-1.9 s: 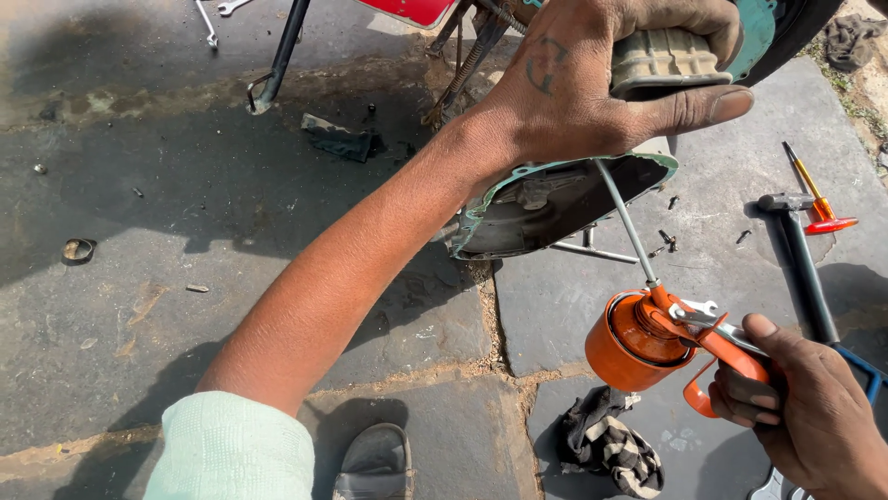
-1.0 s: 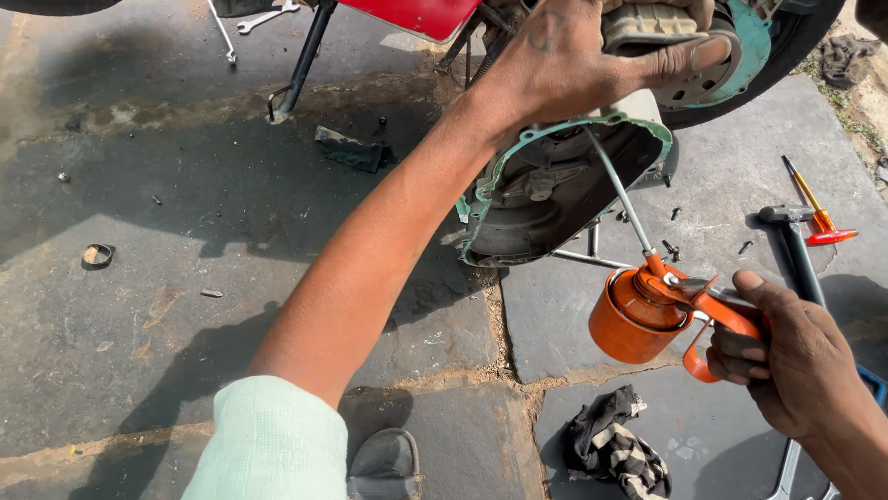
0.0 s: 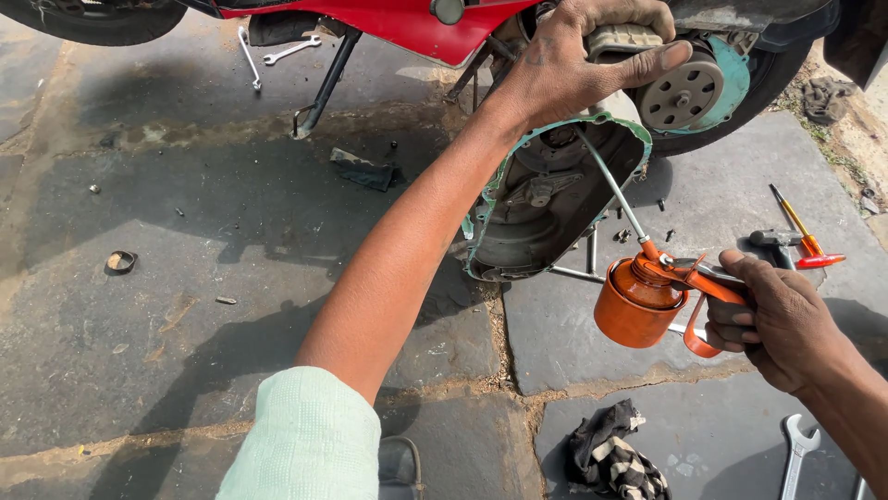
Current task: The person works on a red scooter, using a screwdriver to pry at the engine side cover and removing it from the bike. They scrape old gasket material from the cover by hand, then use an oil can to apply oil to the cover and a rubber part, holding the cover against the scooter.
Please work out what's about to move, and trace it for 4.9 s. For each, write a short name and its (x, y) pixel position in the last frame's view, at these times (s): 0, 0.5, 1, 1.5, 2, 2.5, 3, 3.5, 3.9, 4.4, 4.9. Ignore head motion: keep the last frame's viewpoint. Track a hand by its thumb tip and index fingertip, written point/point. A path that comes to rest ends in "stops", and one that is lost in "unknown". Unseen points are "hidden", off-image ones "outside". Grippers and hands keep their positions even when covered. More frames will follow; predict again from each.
grey metal engine side cover: (558, 181) (557, 180) (559, 176) (561, 172) (556, 172) (549, 171) (531, 156) (515, 154) stops
orange pump oil can: (640, 300) (639, 300) (641, 294) (634, 292) (625, 300) (635, 297) (604, 296) (586, 286) (577, 288) (584, 293) (578, 299)
left hand: (679, 77)/(665, 54) (672, 83)/(659, 53) (682, 76)/(669, 49) (692, 74)/(673, 41) (690, 75)/(674, 47) (675, 68)/(663, 37) (610, 59)/(598, 19) (572, 51)/(553, 34) (564, 61)/(548, 24) (563, 68)/(548, 29) (574, 64)/(557, 36)
right hand: (734, 253)/(727, 293) (731, 251)/(724, 293) (731, 245)/(722, 283) (724, 248)/(720, 281) (722, 259)/(710, 285) (726, 256)/(711, 288) (687, 263)/(668, 289) (667, 244)/(651, 275) (660, 245)/(647, 275) (661, 251)/(650, 284) (661, 260)/(652, 292)

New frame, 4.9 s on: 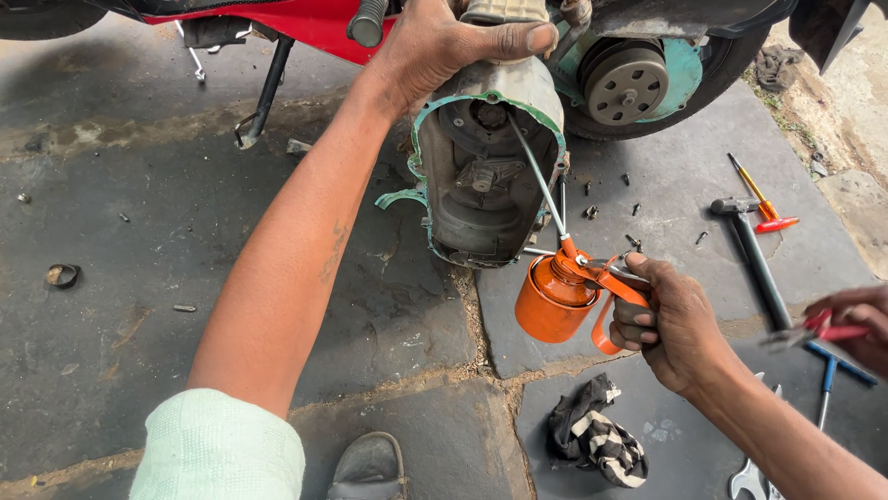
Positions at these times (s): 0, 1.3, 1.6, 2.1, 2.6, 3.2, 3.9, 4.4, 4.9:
grey metal engine side cover: (490, 156) (489, 154) (490, 152) (494, 155) (503, 163) (504, 168) (504, 166) (514, 164) (515, 166)
orange pump oil can: (556, 297) (534, 295) (531, 298) (530, 298) (524, 305) (518, 304) (536, 300) (544, 303) (552, 303)
left hand: (538, 58)/(520, 26) (538, 50)/(533, 41) (534, 47)/(525, 32) (545, 59)/(532, 44) (560, 40)/(551, 45) (552, 52)/(542, 67) (543, 88)/(533, 97) (579, 60)/(564, 70) (572, 66)/(557, 78)
right hand: (638, 254)/(630, 286) (604, 255)/(588, 286) (603, 259)/(585, 290) (599, 264)/(580, 299) (584, 276)/(570, 306) (580, 278)/(560, 307) (600, 267)/(583, 296) (607, 270)/(593, 301) (608, 275)/(590, 304)

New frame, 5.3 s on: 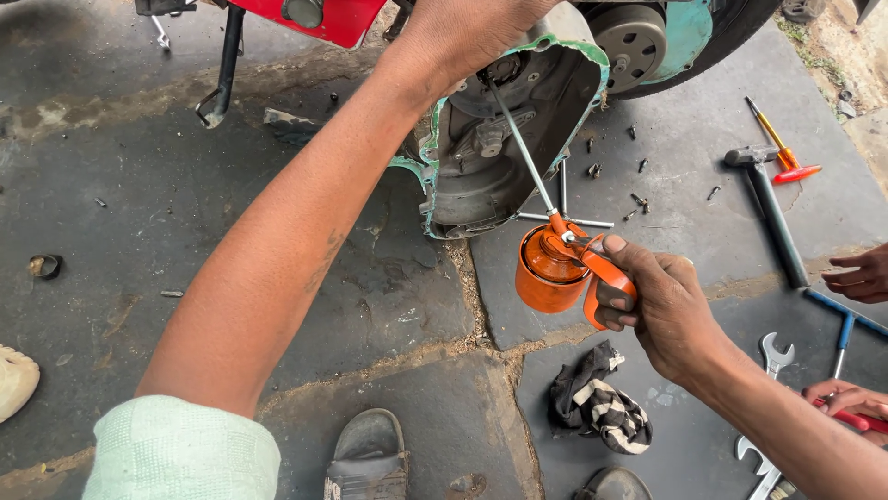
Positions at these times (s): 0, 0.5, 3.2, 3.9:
orange pump oil can: (554, 268) (547, 264) (540, 284) (634, 326)
left hand: outside/(543, 16) (535, 1)/(534, 10) (608, 28)/(589, 25) outside
right hand: (617, 240)/(600, 273) (615, 237)/(599, 272) (609, 265)/(602, 308) (680, 343)/(666, 343)

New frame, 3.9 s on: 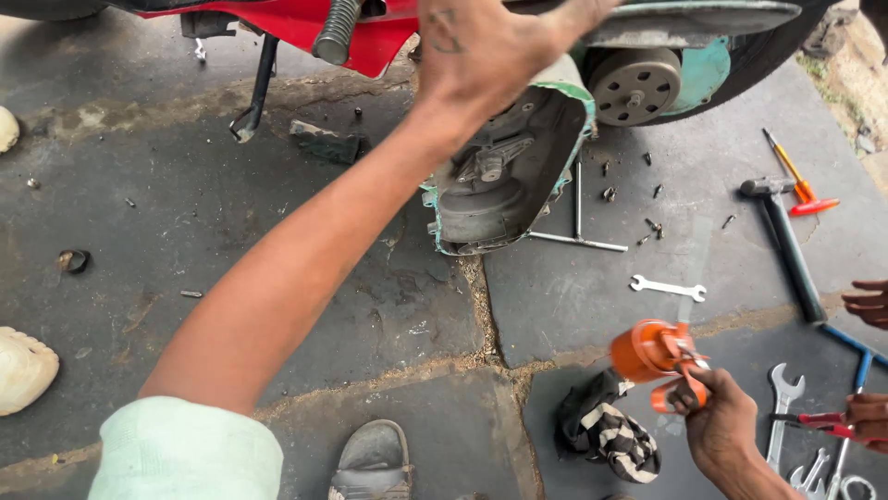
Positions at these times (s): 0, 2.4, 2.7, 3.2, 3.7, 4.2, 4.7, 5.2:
grey metal engine side cover: (513, 153) hidden (611, 158) (494, 119) (472, 118) (488, 118) (465, 120) (448, 101)
orange pump oil can: (649, 351) (678, 362) stops
left hand: (596, 9)/(523, 11) (644, 149)/outside (597, 57)/(635, 13) (477, 81)/(471, 5) (469, 79)/(454, 20) (478, 76)/(466, 22) (467, 94)/(460, 28) (445, 60)/(437, 17)

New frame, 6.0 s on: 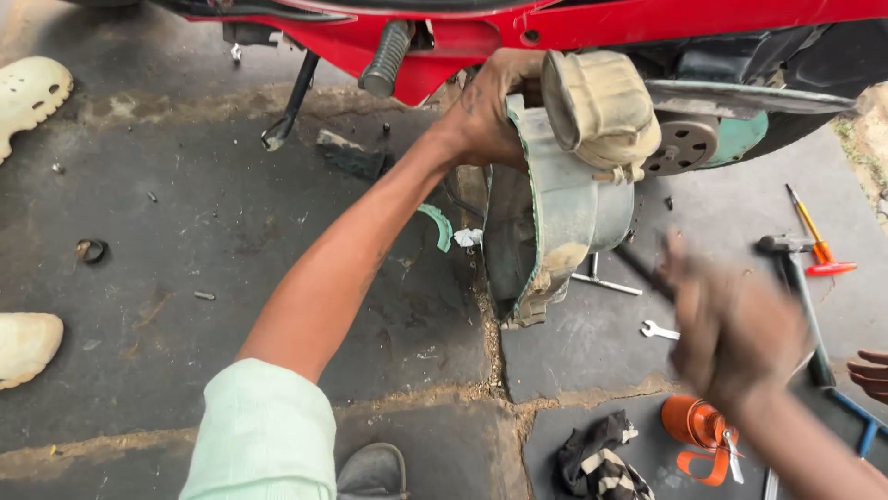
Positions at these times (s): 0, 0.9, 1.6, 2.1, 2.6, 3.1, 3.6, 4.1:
grey metal engine side cover: (563, 192) (566, 204) (573, 229) (565, 254) (553, 247) (518, 267) (449, 262) (482, 253)
orange pump oil can: (695, 422) (695, 422) (695, 422) (695, 422) (695, 422) (695, 422) (715, 455) (630, 491)
black and white striped rag: (601, 460) (601, 460) (601, 460) (601, 460) (597, 468) (611, 478) stops
left hand: (560, 164)/(577, 92) (558, 171)/(561, 116) (592, 220)/(560, 128) (658, 251)/(622, 117) (747, 181)/(671, 85) (607, 193)/(539, 135) (466, 138)/(407, 130) (541, 146)/(495, 117)
right hand: (660, 283)/(657, 269) (687, 217)/(703, 211) (702, 352)/(711, 327) (603, 267)/(621, 197) (777, 475)/(753, 423) (712, 441)/(735, 448) (742, 413)/(738, 420) (705, 338)/(674, 377)

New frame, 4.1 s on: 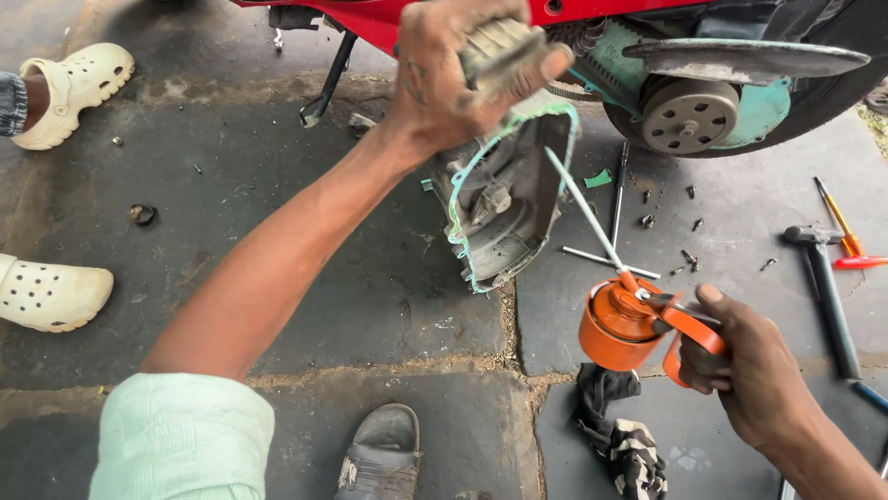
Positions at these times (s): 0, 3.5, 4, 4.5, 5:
grey metal engine side cover: (502, 181) hidden hidden (518, 179) (523, 181)
orange pump oil can: (623, 324) (497, 317) (517, 318) (514, 314) (516, 310)
right hand: (714, 293)/(683, 331) (512, 336)/(479, 344) (580, 325)/(550, 356) (586, 314)/(567, 350) (591, 320)/(572, 363)

